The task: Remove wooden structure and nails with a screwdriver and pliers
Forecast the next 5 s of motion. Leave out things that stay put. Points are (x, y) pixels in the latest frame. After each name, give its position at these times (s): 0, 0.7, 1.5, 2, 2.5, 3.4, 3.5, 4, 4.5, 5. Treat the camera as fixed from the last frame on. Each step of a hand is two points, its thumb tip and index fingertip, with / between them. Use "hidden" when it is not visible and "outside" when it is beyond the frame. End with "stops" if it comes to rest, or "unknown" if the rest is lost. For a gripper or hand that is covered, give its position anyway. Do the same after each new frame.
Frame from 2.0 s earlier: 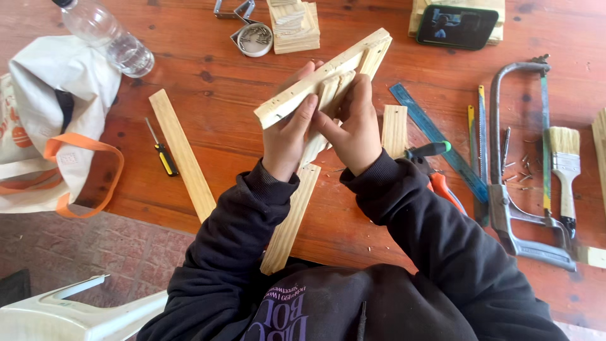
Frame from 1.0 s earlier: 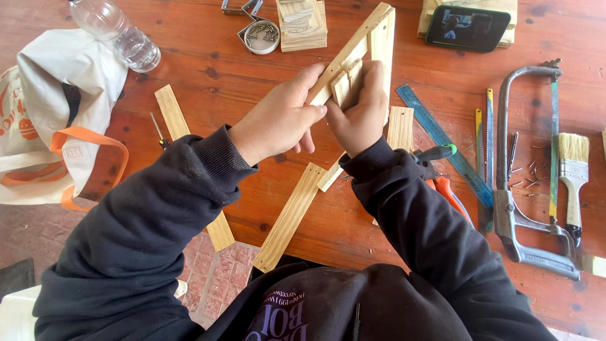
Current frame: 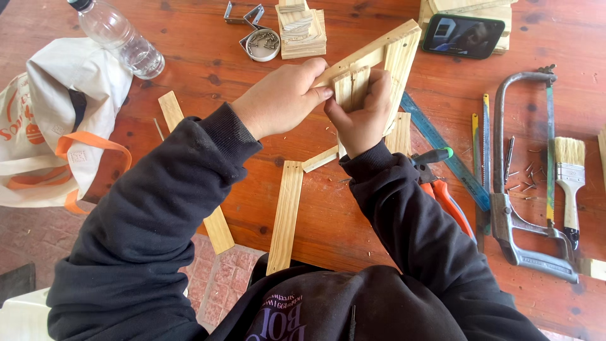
nailed wooden slat frame: (367, 87) (370, 88) (370, 87) (374, 83) (372, 72) (382, 71) (375, 71) (366, 93) (354, 86) (362, 86)
left hand: (329, 91)/(314, 90) (332, 85)/(337, 75) (334, 78)/(331, 58) (327, 85)/(329, 73) (330, 71)/(319, 78) (339, 66)/(330, 72) (331, 66)/(328, 64) (342, 60)/(365, 65) (335, 89)/(335, 72) (359, 79)/(350, 94)
right hand: (331, 94)/(361, 87) (371, 82)/(362, 84) (368, 75)/(359, 81) (334, 94)/(359, 100) (334, 85)/(361, 86) (342, 78)/(372, 91) (335, 83)/(369, 90) (382, 80)/(382, 68) (395, 67)/(376, 43) (393, 79)/(383, 63)

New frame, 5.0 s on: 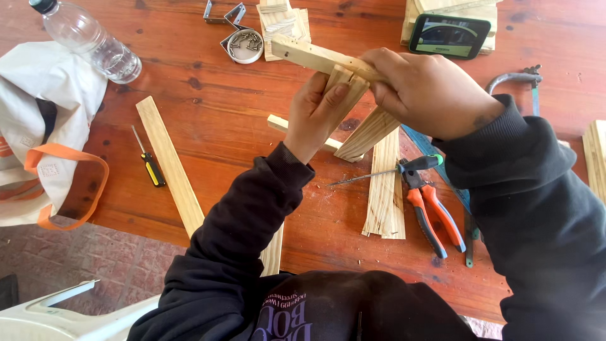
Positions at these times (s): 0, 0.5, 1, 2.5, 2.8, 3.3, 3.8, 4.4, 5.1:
nailed wooden slat frame: (347, 93) (339, 108) (334, 120) (356, 148) (357, 152) (351, 147) (332, 115) (343, 99) (331, 121)
long screwdriver with green and black handle: (401, 169) (401, 169) (401, 169) (401, 169) (401, 169) (401, 169) (401, 169) (405, 174) (438, 226)
left hand: (344, 85)/(335, 100) (336, 107)/(342, 98) (336, 123)/(339, 117) (244, 66)/(245, 58) (220, 85)/(224, 68) (296, 93)/(263, 66) (302, 98)/(298, 70) (359, 157)/(361, 122) (315, 164)/(342, 150)
right hand: (378, 86)/(367, 68) (368, 103)/(372, 96) (369, 119)/(371, 102) (445, 156)/(454, 144) (447, 179)/(470, 181) (434, 148)/(435, 161) (387, 125)/(384, 139) (414, 178)/(411, 166) (455, 247)/(444, 226)

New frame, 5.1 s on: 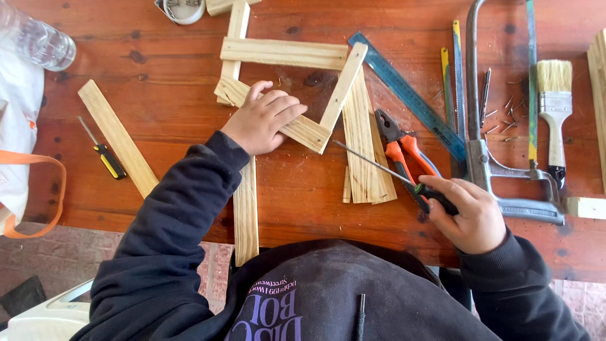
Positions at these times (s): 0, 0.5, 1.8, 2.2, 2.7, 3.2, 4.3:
nailed wooden slat frame: (287, 76) (295, 79) (320, 92) (322, 93) (326, 91) (331, 92) (340, 93)
long screwdriver with green and black handle: (407, 182) (416, 191) (441, 195) (445, 196) (453, 180) (450, 175) (441, 123)
left hand: (279, 129)/(304, 108) (322, 161)/(323, 120) (350, 180)/(376, 123) (351, 180)/(377, 124) (357, 183)/(369, 115) (346, 174)/(357, 137) (340, 184)/(364, 137)
right hand: (437, 200)/(423, 179) (443, 204)/(432, 196) (484, 206)/(439, 195) (465, 205)/(435, 193) (476, 197)/(454, 183) (470, 189)/(451, 173) (452, 130)/(435, 123)

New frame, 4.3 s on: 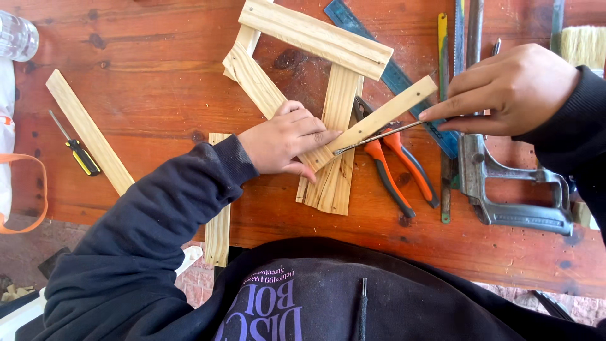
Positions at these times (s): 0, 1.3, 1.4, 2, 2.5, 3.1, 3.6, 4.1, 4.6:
nailed wooden slat frame: (312, 81) (315, 91) (315, 92) (316, 92) (317, 91) (316, 88) (316, 82) (275, 58) (250, 91)
long screwdriver with green and black handle: (426, 120) (427, 133) (428, 137) (425, 131) (427, 143) (431, 146) (437, 171) (425, 178) (404, 204)
left hand: (316, 185)/(341, 132) (311, 194)/(343, 147) (312, 193)/(344, 147) (311, 193)/(345, 149) (313, 193)/(345, 149) (314, 192)/(347, 144) (326, 182)/(355, 131) (301, 162)/(314, 85) (281, 193)/(292, 111)
right hand: (444, 125)/(423, 117) (436, 138)/(469, 119) (441, 142)/(471, 124) (428, 138)/(463, 116) (430, 151)/(464, 133) (435, 154)/(471, 139) (476, 196)/(446, 170) (463, 201)/(429, 182) (448, 236)/(414, 213)

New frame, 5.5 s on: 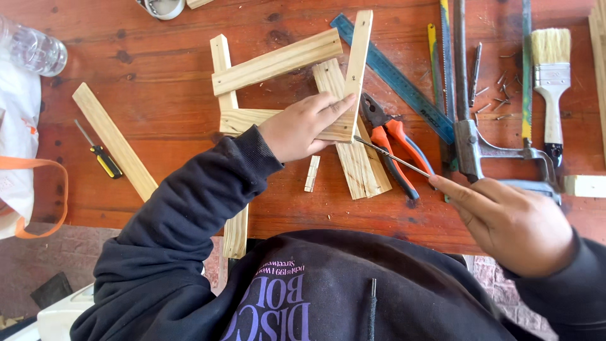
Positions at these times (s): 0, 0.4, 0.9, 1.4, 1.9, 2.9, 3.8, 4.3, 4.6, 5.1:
nailed wooden slat frame: (289, 90) (297, 95) (283, 102) (277, 118) (272, 108) (285, 95) (284, 89) (281, 88) stops
long screwdriver with green and black handle: (436, 180) (469, 207) (454, 209) (420, 153) (367, 150) stops
orange-handled pliers: (386, 133) (386, 133) (386, 133) (386, 133) (391, 130) (404, 135) (386, 151) (383, 151) (380, 149) (381, 146)
left hand: (327, 142)/(353, 97) (356, 140)/(367, 98) (352, 136)/(357, 92) (327, 183)/(337, 144) (296, 190)/(307, 154) (330, 157)/(332, 121) (329, 156)/(340, 137) (330, 152)/(341, 141) (332, 151)/(346, 134) (333, 151)/(350, 135)
right hand: (463, 203)/(435, 179) (457, 217)/(440, 190) (450, 209)/(437, 182) (435, 157)/(429, 140) (397, 173)/(412, 167) (452, 200)/(419, 136) (388, 214)/(391, 175) (381, 203)/(393, 164) (387, 199)/(392, 131) (390, 203)/(393, 125)

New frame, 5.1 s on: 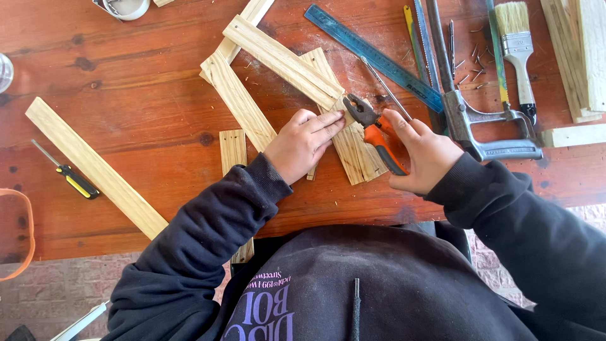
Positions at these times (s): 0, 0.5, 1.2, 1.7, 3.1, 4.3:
right hand: (394, 184)/(388, 107) (393, 168)/(405, 122) (385, 173)/(398, 124) (390, 173)/(397, 127) (390, 165)/(401, 120) (407, 164)/(406, 121)

